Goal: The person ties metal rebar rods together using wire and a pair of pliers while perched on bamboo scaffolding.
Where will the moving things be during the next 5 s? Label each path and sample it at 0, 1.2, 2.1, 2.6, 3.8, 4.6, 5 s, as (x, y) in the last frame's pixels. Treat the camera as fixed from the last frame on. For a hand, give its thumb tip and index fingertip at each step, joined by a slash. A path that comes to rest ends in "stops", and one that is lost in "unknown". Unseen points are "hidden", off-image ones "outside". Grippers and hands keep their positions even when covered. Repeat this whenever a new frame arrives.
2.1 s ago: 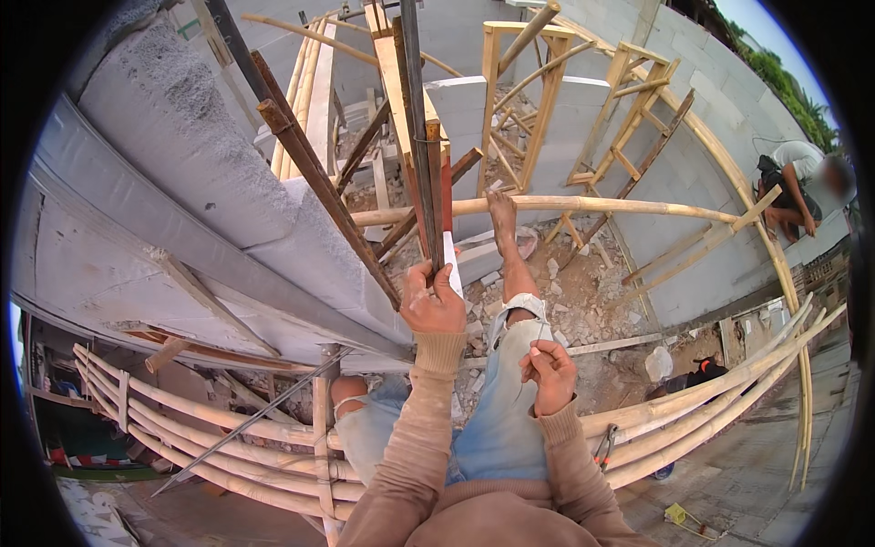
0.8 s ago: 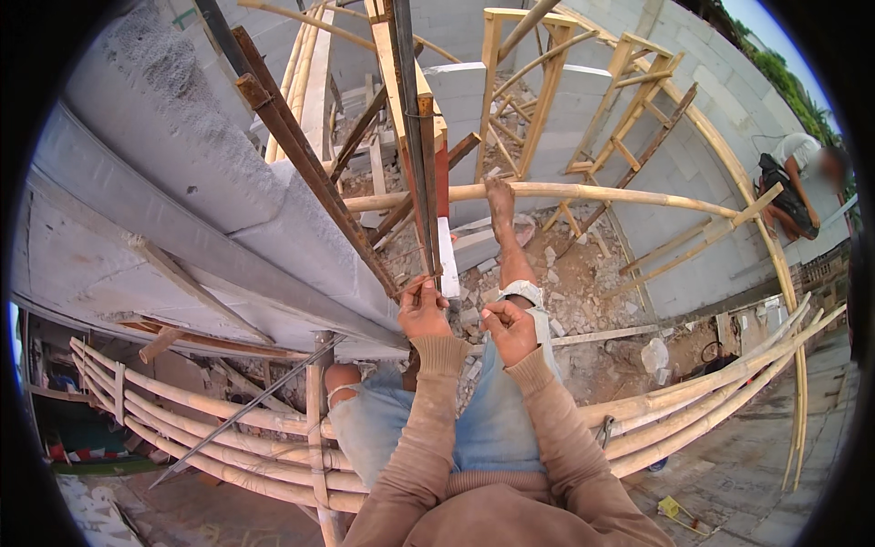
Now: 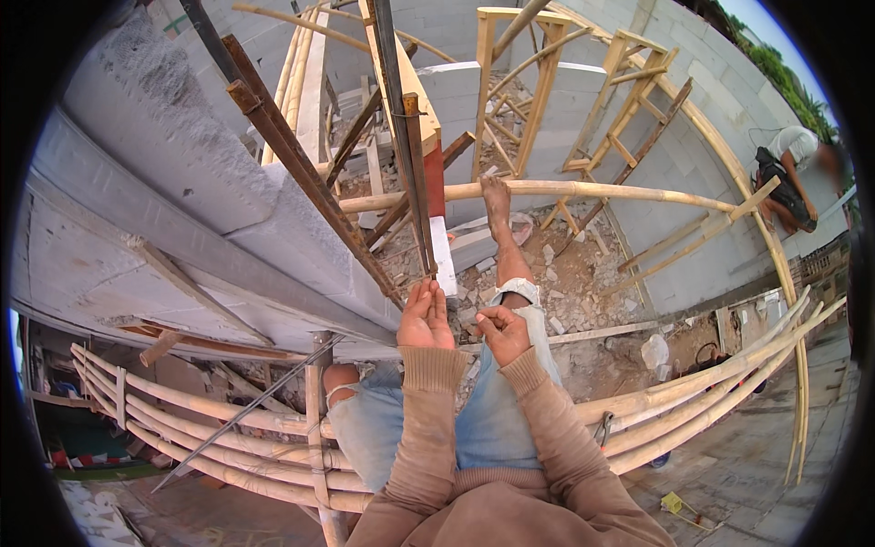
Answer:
thin piece of tie wire: (473, 321) (469, 320) (454, 273) (438, 293) (449, 274) (434, 277) (441, 282)
left hand: (425, 294)/(420, 282) (418, 290)/(412, 272) (431, 289)/(421, 263) (414, 288)/(419, 276) (421, 291)/(418, 280) (427, 287)/(425, 283) (438, 295)/(430, 277)
right hand: (478, 318)/(476, 318) (476, 318)/(475, 319) (460, 278)/(457, 275) (446, 296)/(444, 298) (477, 274)/(473, 271) (446, 275)/(444, 272) (456, 288)/(453, 286)

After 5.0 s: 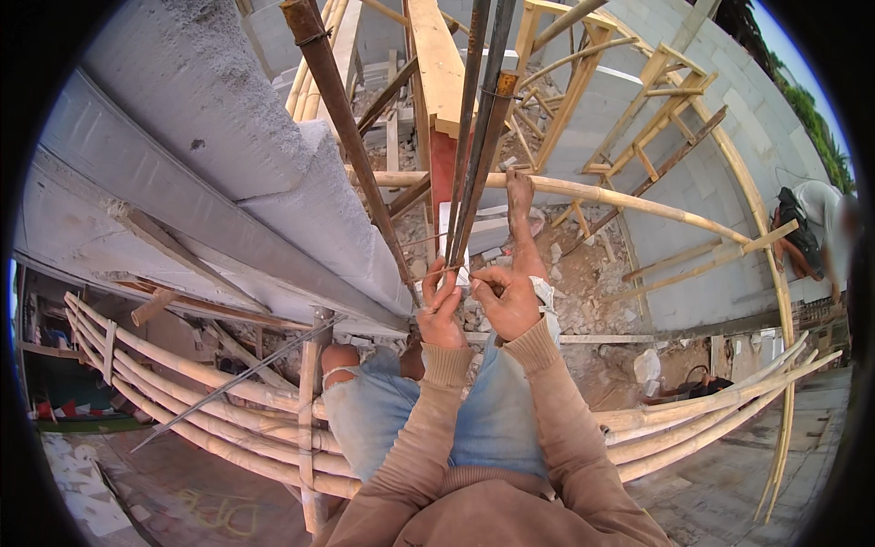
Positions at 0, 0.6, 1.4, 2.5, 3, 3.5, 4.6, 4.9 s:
metal pliers with orange and black handles: (603, 438) (603, 438) (603, 438) (603, 438) (603, 438) (603, 438) (587, 462) (598, 457)
thin piece of tie wire: (462, 275) (455, 272) (443, 274) (451, 255) (461, 269) (471, 275) (457, 270) (461, 268)
left hand: (457, 289)/(450, 268) (464, 272)/(447, 258) (469, 276)/(461, 260) (442, 257)/(449, 253) (440, 272)/(449, 268) (445, 275)/(450, 275) (469, 272)/(475, 271) (478, 266)/(481, 269)
right hand: (477, 284)/(473, 280) (481, 274)/(488, 276) (454, 284)/(459, 283) (450, 239)/(456, 244) (474, 265)/(476, 275) (468, 274)/(468, 278) (564, 480)/(602, 462) (581, 478)/(595, 471)

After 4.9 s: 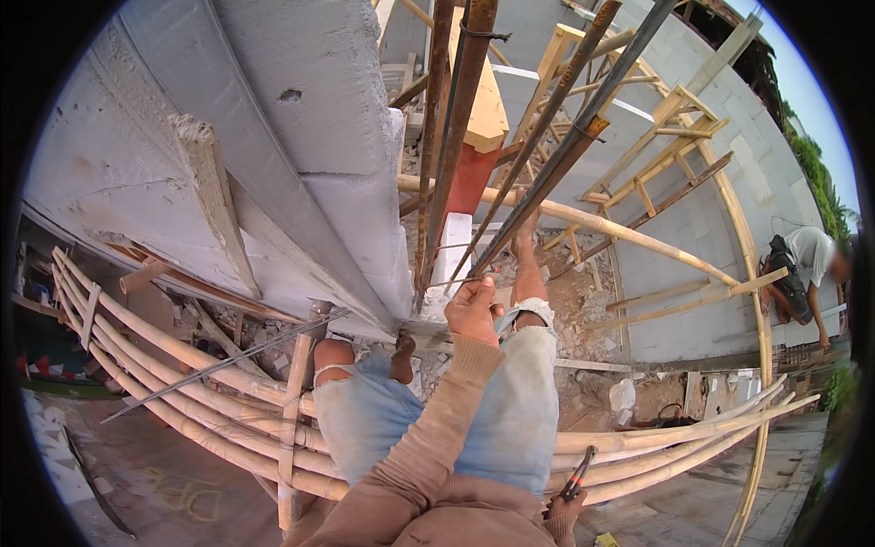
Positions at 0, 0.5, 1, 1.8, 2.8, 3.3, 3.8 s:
metal pliers with orange and black handles: (577, 475) (557, 337) (548, 343) (540, 352) (501, 321) stops
left hand: (486, 278)/(489, 282) (485, 285)/(481, 286) (559, 364)/(556, 344) (531, 345)/(544, 340) (521, 323)/(521, 305) (516, 327)/(516, 312) (518, 319)/(519, 308)
right hand: (557, 495)/(571, 489) (573, 376)/(579, 355) (549, 373)/(551, 360) (544, 393)/(538, 356) (508, 363)/(536, 328) (504, 375)/(542, 323) (529, 355)/(546, 341)

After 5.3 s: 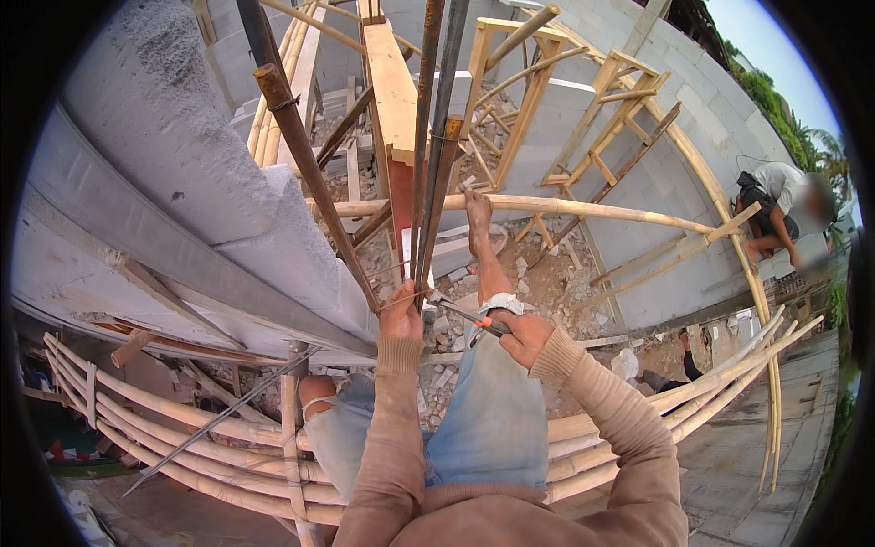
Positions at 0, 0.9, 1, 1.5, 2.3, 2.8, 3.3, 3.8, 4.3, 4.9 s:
metal pliers with orange and black handles: (469, 316) (459, 314) (453, 324) (434, 338) (426, 325) (412, 361) (541, 370) (579, 439) stops
left hand: (404, 285)/(415, 282) (404, 289)/(415, 284) (404, 291)/(419, 284) (396, 290)/(421, 286) (390, 297)/(404, 281) (388, 312)/(394, 302) (412, 289)/(396, 279) (403, 287)/(403, 281) (428, 294)/(422, 286) (364, 397)/(356, 390)
right hand: (501, 346)/(504, 330) (474, 339)/(479, 320) (455, 348)/(462, 344) (420, 375)/(414, 379) (428, 359)/(448, 341) (410, 383)/(410, 393) (532, 386)/(520, 400) (567, 447)/(566, 457) (552, 457)/(576, 461) (547, 393)/(555, 383)

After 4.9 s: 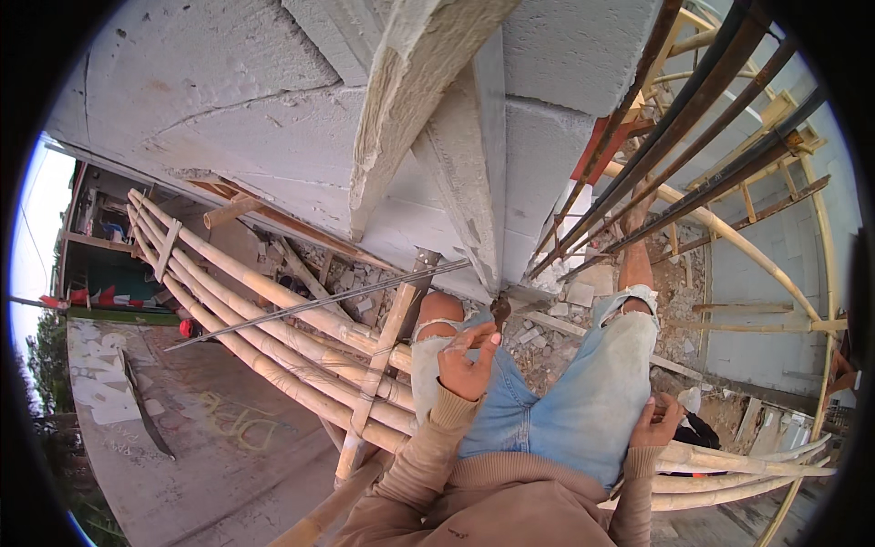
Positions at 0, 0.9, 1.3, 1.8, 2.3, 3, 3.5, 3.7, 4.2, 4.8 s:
thin piece of tie wire: hidden hidden hidden (387, 371) (399, 358) (636, 376) (674, 396) (601, 388) (607, 377) (622, 380)
left hand: (494, 339)/(486, 327) (401, 386)/(373, 381) (400, 391)/(389, 387) (397, 383)/(391, 386) (395, 381)/(390, 380) (614, 422)/(613, 368) (603, 400)/(602, 398) (597, 387)/(600, 386) (591, 381)/(589, 381) (611, 377)/(613, 372)
right hand: (651, 402)/(662, 396) (392, 379)/(394, 370) (403, 373)/(402, 365) (404, 369)/(406, 369) (403, 361)/(407, 363) (648, 363)/(642, 369) (755, 365)/(749, 371) (661, 382)/(681, 363) (627, 403)/(628, 388) (634, 395)/(635, 383)

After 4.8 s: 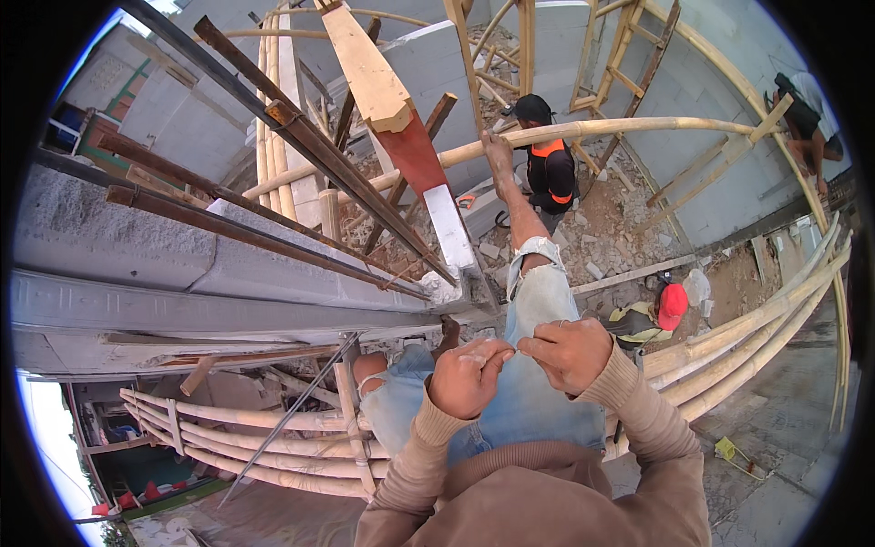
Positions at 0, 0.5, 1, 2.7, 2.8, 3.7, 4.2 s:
thin piece of tie wire: (515, 349) (504, 335) (482, 340) hidden hidden (479, 327) (466, 258)
left hand: (503, 351)/(503, 346) (462, 332)/(469, 324) (472, 335)/(475, 323) (267, 366)/(276, 347) (265, 367)/(273, 348) (431, 323)/(444, 314) (417, 280)/(411, 255)
right hand: (539, 353)/(528, 344) (536, 346)/(530, 331) (512, 355)/(494, 336) (524, 423)/(536, 430) (522, 420)/(537, 428) (490, 344)/(487, 328) (529, 272)/(509, 254)

